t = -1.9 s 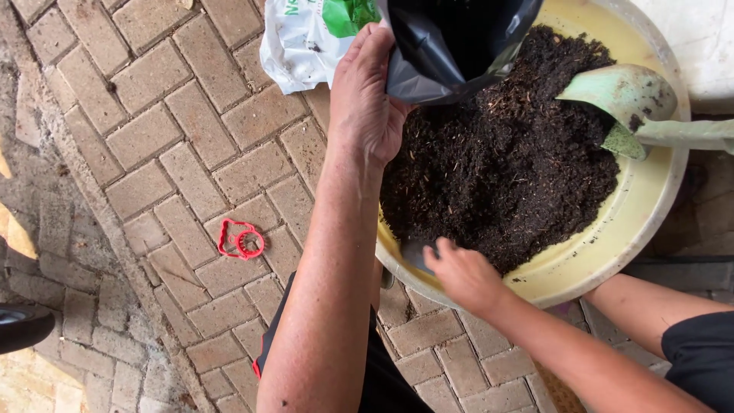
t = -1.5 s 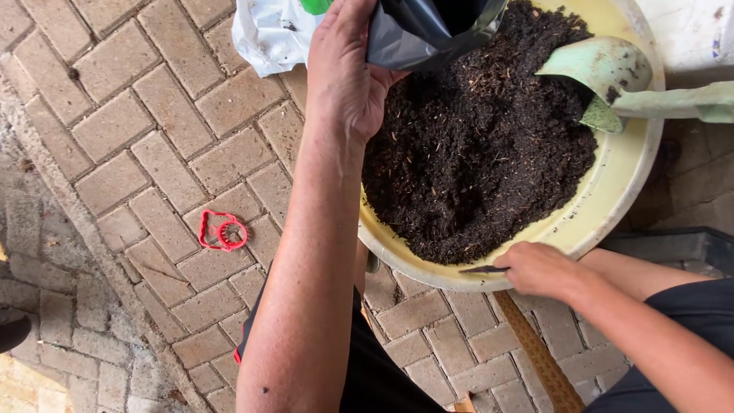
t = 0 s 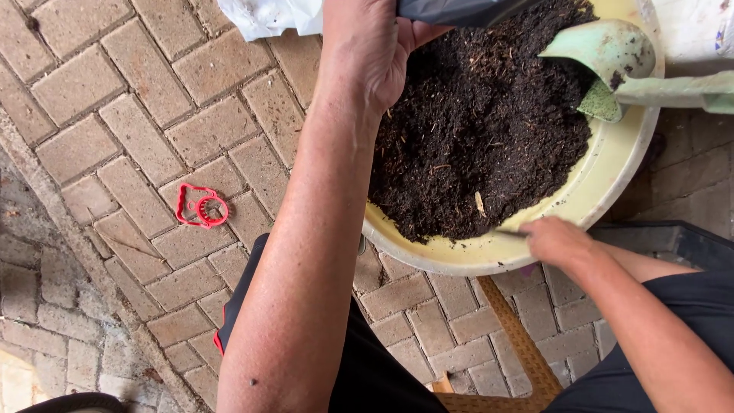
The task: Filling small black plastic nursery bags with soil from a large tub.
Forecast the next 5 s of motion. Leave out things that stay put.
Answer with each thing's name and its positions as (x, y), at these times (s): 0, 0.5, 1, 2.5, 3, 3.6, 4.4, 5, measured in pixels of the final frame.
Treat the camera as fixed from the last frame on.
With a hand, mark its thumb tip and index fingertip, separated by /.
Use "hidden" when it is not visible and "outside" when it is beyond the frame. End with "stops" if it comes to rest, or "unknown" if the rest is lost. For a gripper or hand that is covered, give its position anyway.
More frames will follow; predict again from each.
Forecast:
black plastic nursery bag: (461, 10) (463, 8) (465, 5) outside outside outside outside outside
small trowel with red handle: (518, 233) (518, 210) (460, 235) (452, 256) (372, 177) (387, 179) (406, 183) (529, 151)
right hand: (537, 244)/(523, 234) (512, 213)/(505, 204) (465, 243)/(460, 242) (463, 253)/(459, 260) (385, 182)/(387, 175) (505, 95)/(510, 87) (417, 195)/(418, 194) (525, 167)/(529, 168)

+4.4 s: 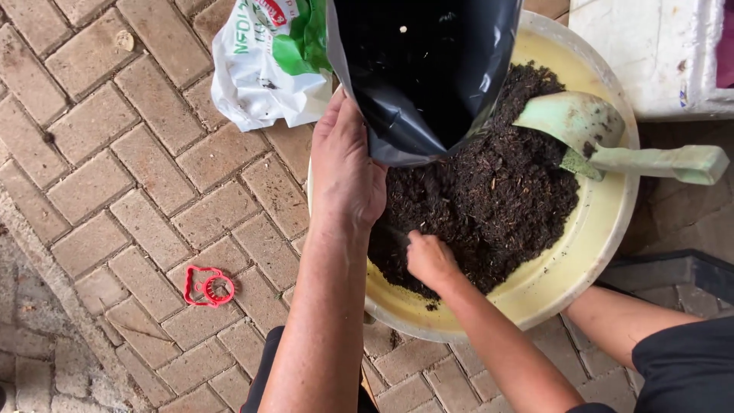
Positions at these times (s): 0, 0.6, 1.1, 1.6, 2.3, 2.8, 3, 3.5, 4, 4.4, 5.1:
black plastic nursery bag: (421, 75) (442, 87) (442, 89) (462, 103) (441, 135) (410, 152) (409, 152) (431, 150) (517, 194) (537, 209) (451, 124)
small trowel with red handle: (404, 239) (517, 202) (415, 234) (533, 238) (474, 261) (477, 257) (478, 255) (615, 300) (638, 279) (643, 254) (524, 271)
left hand: (353, 86)/(375, 69) (360, 82)/(376, 98) (367, 88)/(383, 96) (371, 101)/(383, 111) (371, 114)/(377, 101) (348, 119)/(351, 92) (353, 123)/(360, 99) (374, 121)/(385, 105) (459, 144)/(471, 151) (467, 160)/(496, 158) (365, 118)/(403, 114)
right hand: (415, 250)/(416, 248) (516, 217)/(519, 217) (426, 251)/(430, 248) (521, 237)/(516, 240) (467, 246)/(472, 240) (471, 243)/(468, 243) (473, 241)/(467, 244) (624, 279)/(594, 286) (622, 245)/(610, 265) (594, 208)/(603, 229) (553, 224)/(551, 211)

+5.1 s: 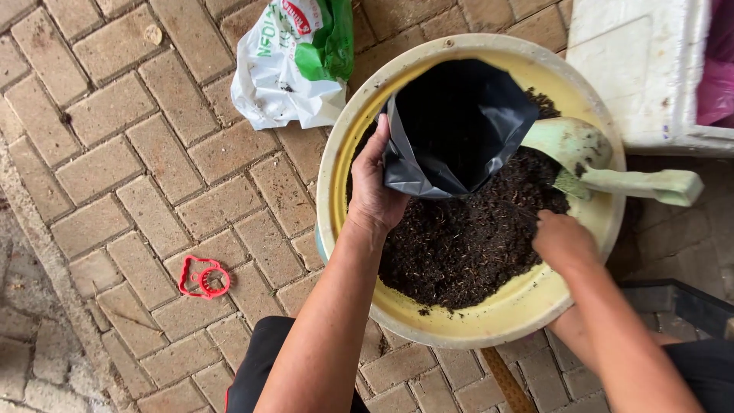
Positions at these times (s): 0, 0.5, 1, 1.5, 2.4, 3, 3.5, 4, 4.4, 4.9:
black plastic nursery bag: (456, 128) (464, 135) (445, 124) (417, 148) (479, 208) (481, 203) (478, 184) (485, 174) (515, 210) (512, 245)
small trowel with red handle: (512, 273) (481, 280) (454, 272) (508, 283) (605, 249) (591, 255) (473, 286) (457, 289) stops
left hand: (382, 117)/(413, 117) (380, 121)/(410, 133) (366, 119)/(391, 121) (362, 124)/(377, 122) (440, 171)/(465, 169) (419, 168)/(451, 182) (410, 161)/(433, 167) (406, 160)/(442, 156) (413, 183)/(460, 161) (398, 189)/(473, 179)
right hand: (540, 230)/(539, 219) (463, 242)/(459, 235) (450, 258)/(447, 251) (504, 258)/(502, 246) (587, 212)/(578, 242) (624, 294)/(628, 284) (481, 292)/(477, 294) (470, 261)/(475, 247) (517, 339)/(546, 326) outside

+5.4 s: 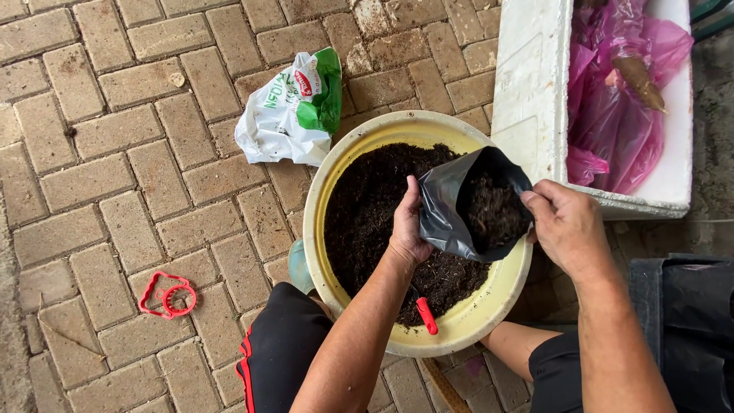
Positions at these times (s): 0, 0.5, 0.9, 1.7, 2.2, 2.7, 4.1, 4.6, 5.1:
black plastic nursery bag: (475, 204) (485, 214) (495, 218) (485, 240) (457, 212) (411, 163) (417, 163) (419, 166) (417, 175)
small trowel with red handle: (422, 303) (422, 303) (422, 303) (422, 303) (422, 303) (418, 287) (382, 277) (397, 289) (410, 299)
left hand: (407, 176)/(448, 183) (413, 181)/(463, 185) (413, 195)/(466, 195) (408, 191)/(466, 200) (403, 177)/(443, 190) (350, 153)/(378, 153) (351, 158)/(373, 154) (346, 156)/(370, 152) (348, 162)/(375, 163)
right hand: (529, 195)/(523, 203) (543, 188)/(543, 192) (484, 279)/(497, 269) (515, 198)/(524, 184) (525, 186)/(507, 185) (417, 295)/(419, 295) (391, 285)/(388, 282) (450, 264)/(450, 266) (408, 288)/(409, 275)

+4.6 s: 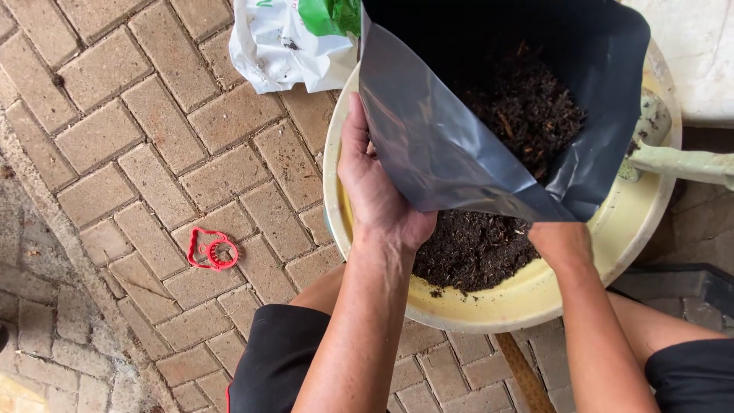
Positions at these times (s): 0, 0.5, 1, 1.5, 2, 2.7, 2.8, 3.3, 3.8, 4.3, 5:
black plastic nursery bag: (499, 109) (493, 122) (453, 144) (479, 187) (503, 224) (507, 214) (507, 219) (497, 217) (536, 245) (584, 372) (590, 373)
small trowel with red handle: (452, 242) (470, 252) (501, 261) (712, 342) (674, 318) outside (702, 279) (465, 275) (505, 358) stops
left hand: (349, 103)/(400, 81) (357, 110)/(413, 96) (350, 122)/(388, 110) (398, 139)/(443, 146) (435, 160)/(483, 171) (427, 162)/(476, 177) (426, 164)/(476, 180) (416, 166)/(465, 160) (432, 202)/(486, 193) (467, 356)/(568, 297) (495, 349)/(550, 287)
right hand: (532, 217)/(531, 217) (468, 239)/(471, 218) (498, 245)/(497, 247) (716, 309)/(684, 310) (667, 278)/(644, 292) (730, 343)/(724, 335) (684, 308)/(678, 300) (465, 245)/(468, 242) (625, 300)/(591, 268) outside/(710, 347) outside

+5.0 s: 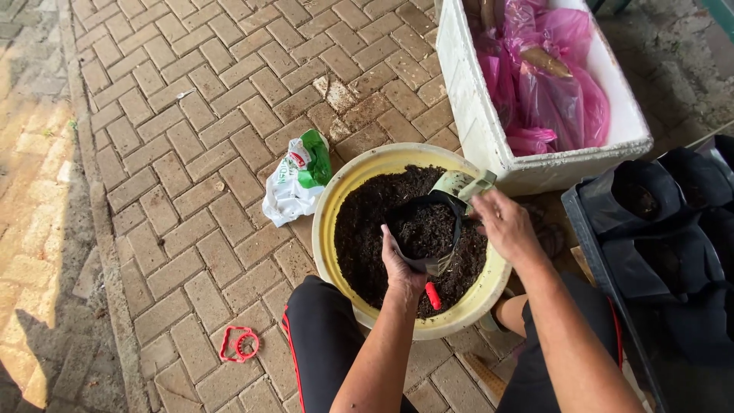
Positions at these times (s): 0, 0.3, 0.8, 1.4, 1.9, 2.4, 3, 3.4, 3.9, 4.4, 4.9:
black plastic nursery bag: (423, 232) (428, 230) (389, 220) (566, 245) (617, 283) (625, 278) (603, 276) (626, 287) (628, 285) (624, 287) (613, 283)
left hand: (380, 225)/(407, 216) (377, 224)/(411, 216) (353, 207)/(380, 198) (512, 225)/(536, 222) (565, 261)/(571, 266) (583, 258)/(577, 272) (598, 271)/(560, 265) (593, 271)/(571, 271) (590, 271)/(577, 279) (600, 270)/(587, 257) (595, 248)/(593, 251)
right hand: (476, 197)/(473, 208) (461, 198)/(461, 177) (425, 190)/(424, 196) (620, 220)/(621, 230) (673, 264)/(678, 282) (686, 265)/(684, 275) (648, 262)/(648, 274) (675, 305)/(669, 324) (665, 308)/(652, 319) (675, 306)/(650, 312) (642, 309)/(629, 314)

